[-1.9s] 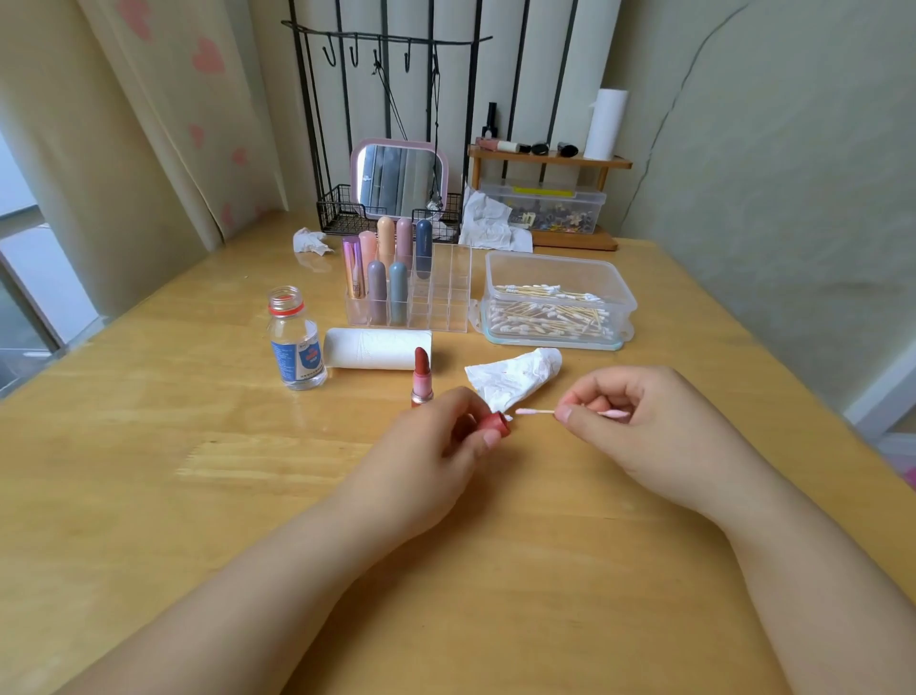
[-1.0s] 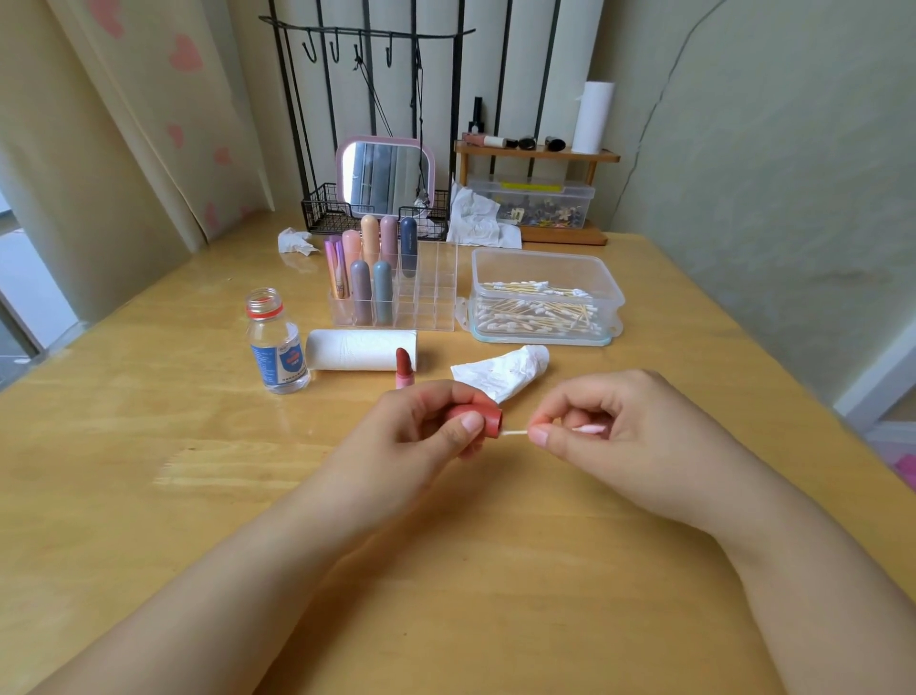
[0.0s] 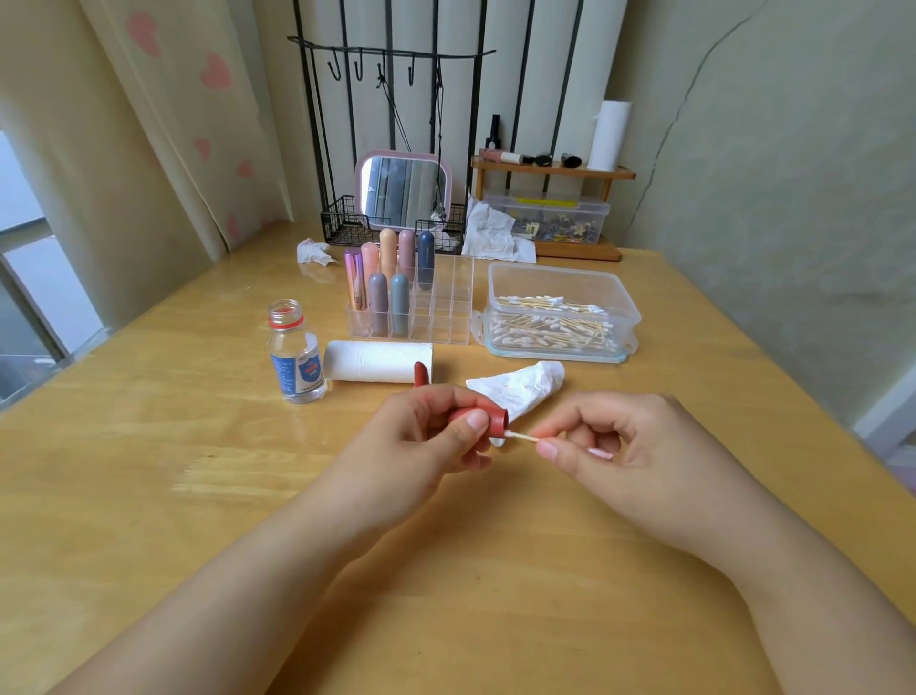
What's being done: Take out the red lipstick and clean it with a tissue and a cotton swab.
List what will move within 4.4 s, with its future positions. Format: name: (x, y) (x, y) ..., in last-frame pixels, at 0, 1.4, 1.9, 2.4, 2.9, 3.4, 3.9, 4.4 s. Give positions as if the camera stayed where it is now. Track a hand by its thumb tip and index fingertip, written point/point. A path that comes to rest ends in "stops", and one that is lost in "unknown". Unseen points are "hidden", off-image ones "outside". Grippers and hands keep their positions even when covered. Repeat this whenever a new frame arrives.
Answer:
red lipstick cap: (487, 420) (490, 427) (487, 419) (493, 428) (492, 431) (482, 427) (479, 426) (442, 417)
left hand: (483, 412)/(508, 421) (483, 407)/(510, 435) (487, 422)/(507, 417) (515, 425)/(501, 416) (502, 436)/(514, 433) (497, 432)/(509, 429) (497, 432)/(507, 430) (469, 428)/(452, 410)
right hand: (532, 450)/(531, 459) (535, 447)/(543, 471) (542, 434)/(546, 455) (527, 448)/(533, 468) (547, 433)/(543, 449) (540, 456)/(544, 468) (542, 449)/(550, 469) (550, 431)/(553, 446)

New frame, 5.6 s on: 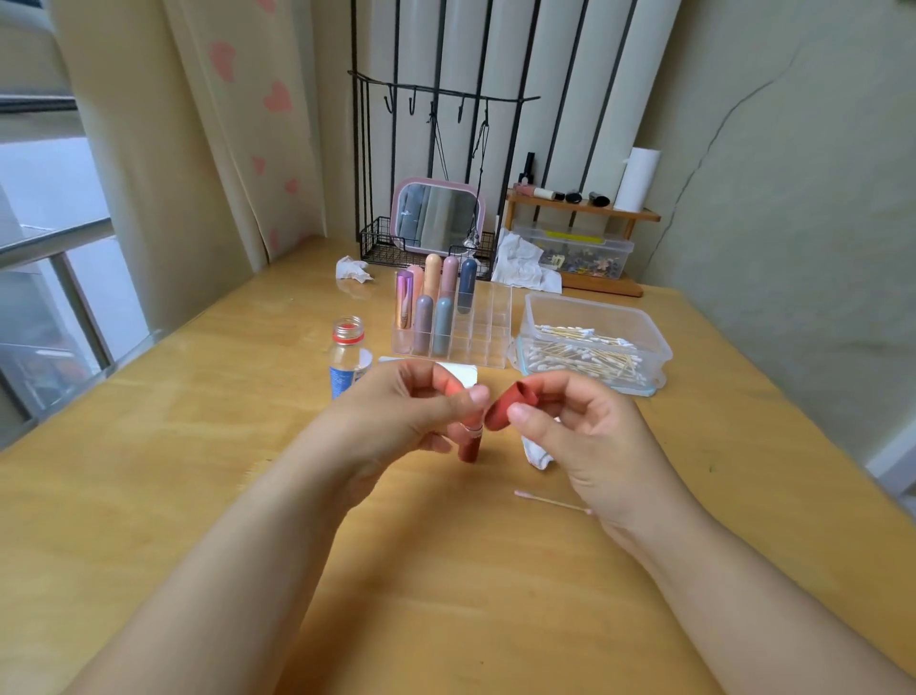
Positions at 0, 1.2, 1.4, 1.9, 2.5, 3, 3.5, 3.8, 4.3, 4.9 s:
red lipstick cap: (508, 406) hidden hidden (572, 450) (573, 457) (594, 443) (601, 435) (591, 418) (600, 405) (560, 412)
red lipstick tube: (471, 434) (526, 403) (532, 401) (526, 402) (531, 407) (526, 407) (541, 394) (516, 390) (530, 410) (521, 428)
left hand: (493, 405)/(470, 408) (544, 429)/(556, 421) (522, 393)/(550, 388) (515, 391)/(541, 393) (531, 399)/(544, 393) (542, 398)/(543, 396) (530, 407)/(550, 401) (514, 395)/(533, 395) (540, 425)/(546, 414) (529, 435)/(527, 434)
right hand: (504, 415)/(509, 395) (540, 422)/(542, 453) (534, 410)/(510, 431) (507, 426)/(521, 444) (510, 434)/(528, 446) (527, 421)/(507, 455) (529, 414)/(528, 427) (543, 444)/(543, 409) (564, 417)/(569, 370) (547, 422)/(542, 385)

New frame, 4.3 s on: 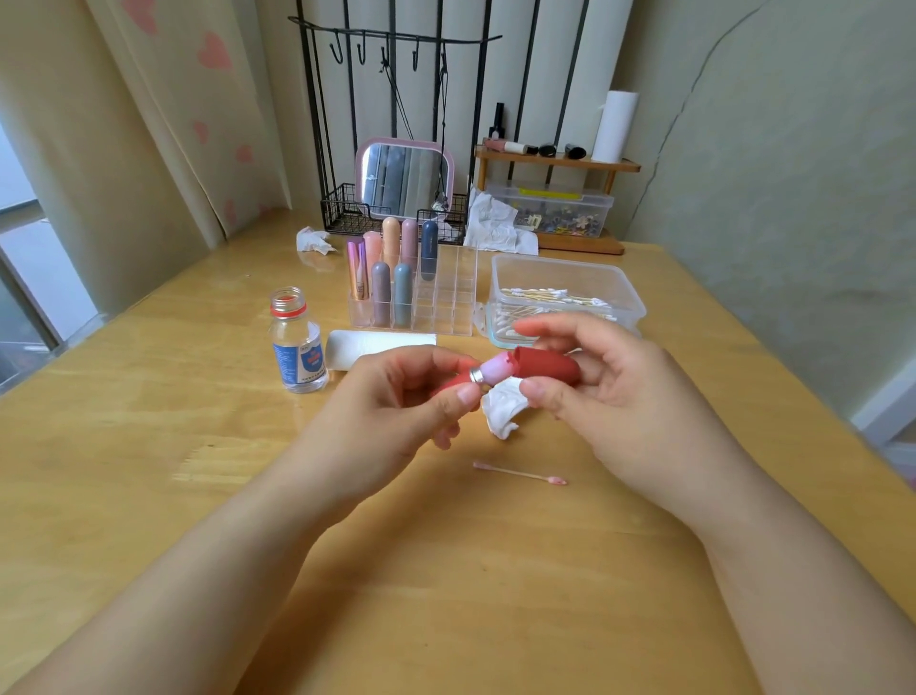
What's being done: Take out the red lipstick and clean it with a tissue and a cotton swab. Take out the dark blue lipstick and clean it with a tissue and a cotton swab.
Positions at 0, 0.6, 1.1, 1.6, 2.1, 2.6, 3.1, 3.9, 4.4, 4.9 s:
red lipstick cap: (544, 367) (505, 377) (500, 336) (446, 243) (420, 277) stops
red lipstick tube: (475, 377) (468, 396) (464, 370) (437, 276) (420, 302) (421, 313) stops
dark blue lipstick tube: (428, 262) (428, 262) (428, 262) (428, 262) (428, 262) (425, 263) (448, 220) (470, 359) (481, 372) (493, 371)
dark blue lipstick cap: (429, 236) (429, 236) (429, 236) (429, 236) (429, 236) (429, 238) (461, 186) (590, 358) (557, 422) (549, 412)
left hand: (480, 392)/(494, 380) (473, 404)/(477, 402) (430, 354)/(434, 363) (425, 335)/(405, 322) (420, 323)/(413, 335) (416, 318)/(404, 342) (433, 285)/(423, 283) (476, 380)/(472, 387) (488, 392)/(497, 381) (502, 394)/(503, 374)
right hand: (511, 383)/(511, 330) (496, 388)/(484, 348) (477, 349)/(483, 322) (439, 260)/(434, 234) (415, 289)/(403, 258) (423, 240)/(435, 232) (452, 192)/(454, 184) (565, 376)/(569, 354) (526, 424)/(525, 383) (508, 422)/(475, 396)

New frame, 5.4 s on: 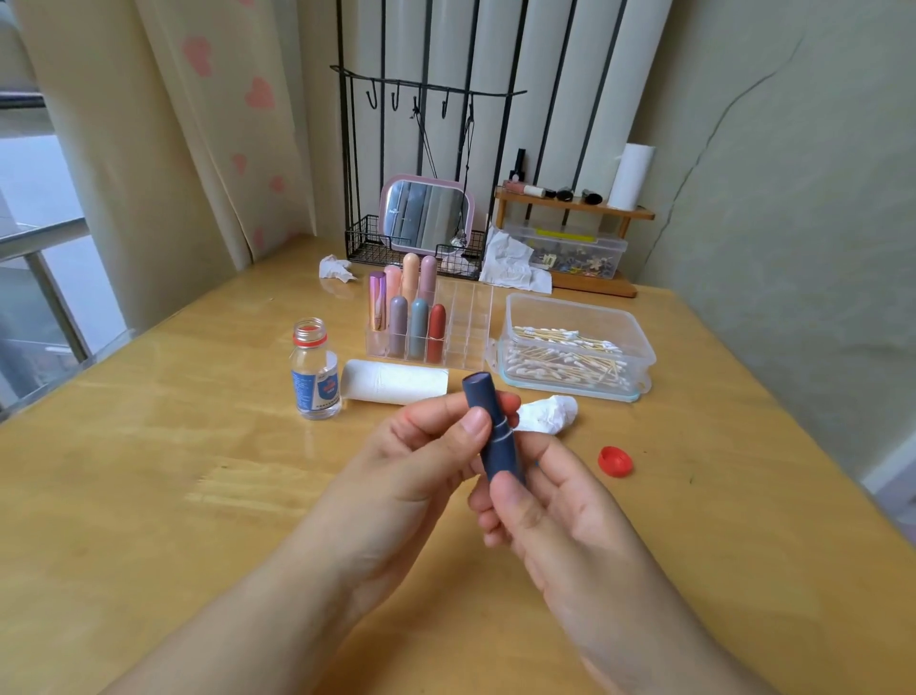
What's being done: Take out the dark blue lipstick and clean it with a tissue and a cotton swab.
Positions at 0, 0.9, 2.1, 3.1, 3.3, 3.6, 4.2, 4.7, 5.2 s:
dark blue lipstick tube: (494, 431) (506, 448) (450, 389) (459, 388) (473, 406) (488, 415) (491, 410) (496, 403) (496, 403)
white tissue: (547, 414) (547, 414) (547, 414) (493, 405) (500, 426) (513, 428) (518, 424) stops
left hand: (502, 427)/(537, 423) (494, 433)/(530, 435) (462, 406)/(487, 401) (461, 405)/(487, 415) (478, 424)/(497, 439) (475, 417)/(500, 436) (481, 418)/(491, 439) (498, 430)/(488, 436) (503, 449)/(474, 425)
right hand: (496, 483)/(471, 452) (520, 432)/(463, 490) (537, 394)/(525, 410) (488, 401)/(437, 373) (474, 402)/(443, 406) (493, 385)/(475, 414) (501, 381)/(474, 406) (509, 374)/(484, 400) (517, 373)/(487, 392)

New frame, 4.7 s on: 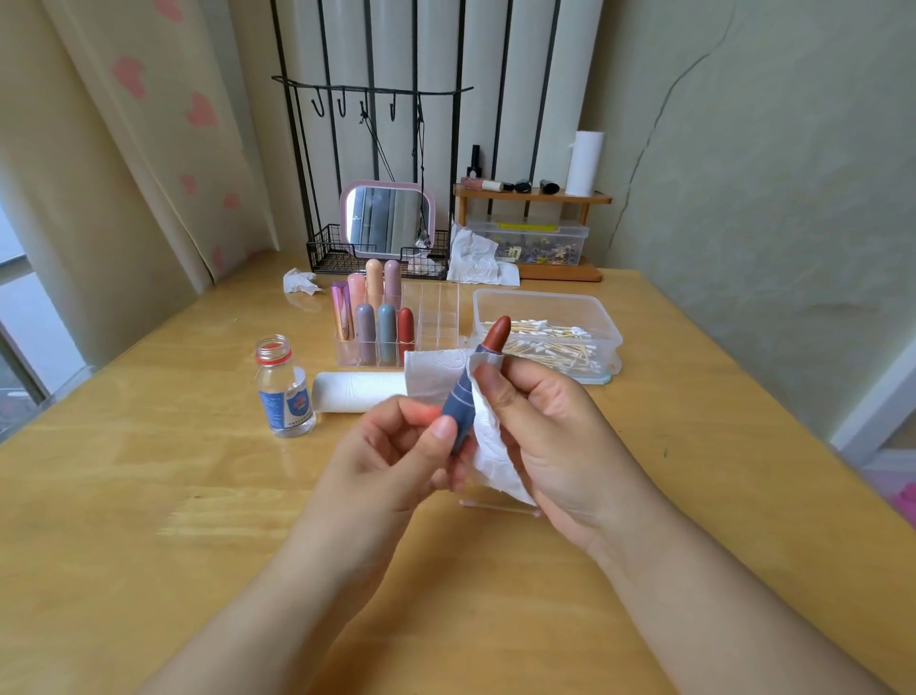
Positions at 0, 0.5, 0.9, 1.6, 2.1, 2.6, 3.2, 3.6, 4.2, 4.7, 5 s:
dark blue lipstick tube: (461, 401) (459, 404) (470, 399) (481, 401) (482, 404) (473, 404) (427, 384) (389, 418) (414, 437) (410, 440) (418, 419)
white tissue: (487, 416) (484, 417) (497, 411) (506, 405) (507, 409) (503, 411) (502, 397) (499, 420) (513, 469) (506, 442) (506, 430)
left hand: (464, 428)/(457, 434) (469, 446)/(443, 425) (462, 433)/(461, 426) (456, 429)/(480, 422) (456, 428)/(484, 437) (471, 428)/(475, 432) (451, 410)/(448, 398) (420, 431)/(414, 419) (433, 450)/(416, 435) (429, 449)/(410, 441) (413, 439)/(380, 412)
right hand: (468, 371)/(447, 400) (475, 369)/(449, 391) (483, 359)/(463, 380) (485, 355)/(473, 372) (488, 353)/(468, 374) (488, 357)/(463, 374) (484, 357)/(480, 383) (496, 399)/(506, 401) (505, 473)/(491, 443) (505, 454)/(498, 429) (503, 446)/(501, 416)

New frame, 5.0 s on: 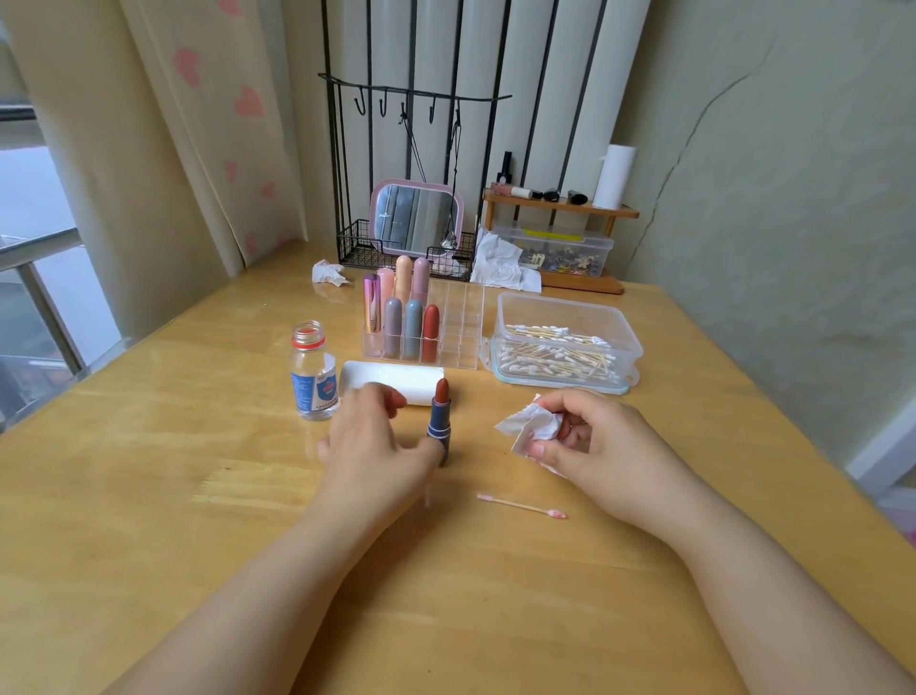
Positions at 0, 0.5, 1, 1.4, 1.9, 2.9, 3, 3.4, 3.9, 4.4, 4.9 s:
dark blue lipstick cap: hidden (534, 440) (526, 447) (519, 452) (523, 457) (527, 473) stops
white tissue: (531, 427) (546, 424) (581, 453) (596, 507) (572, 502) (543, 519) (542, 522) (537, 518) (545, 504) stops
left hand: (437, 430)/(406, 402) (538, 443)/(531, 447) (539, 473)/(535, 462) (540, 478)/(536, 464) (542, 467)/(535, 467) (554, 479)/(525, 463) (557, 493)/(532, 459) (534, 485)/(540, 457) (534, 476)/(531, 458) (526, 468)/(518, 468) (526, 455)/(513, 461)
right hand: (524, 444)/(525, 414) (546, 455)/(538, 409) (555, 459)/(588, 435) (571, 464)/(553, 458) (569, 458)/(547, 447) (549, 480)/(562, 485) (553, 476)/(571, 477) (553, 473)/(572, 470) (552, 474)/(563, 472) stops

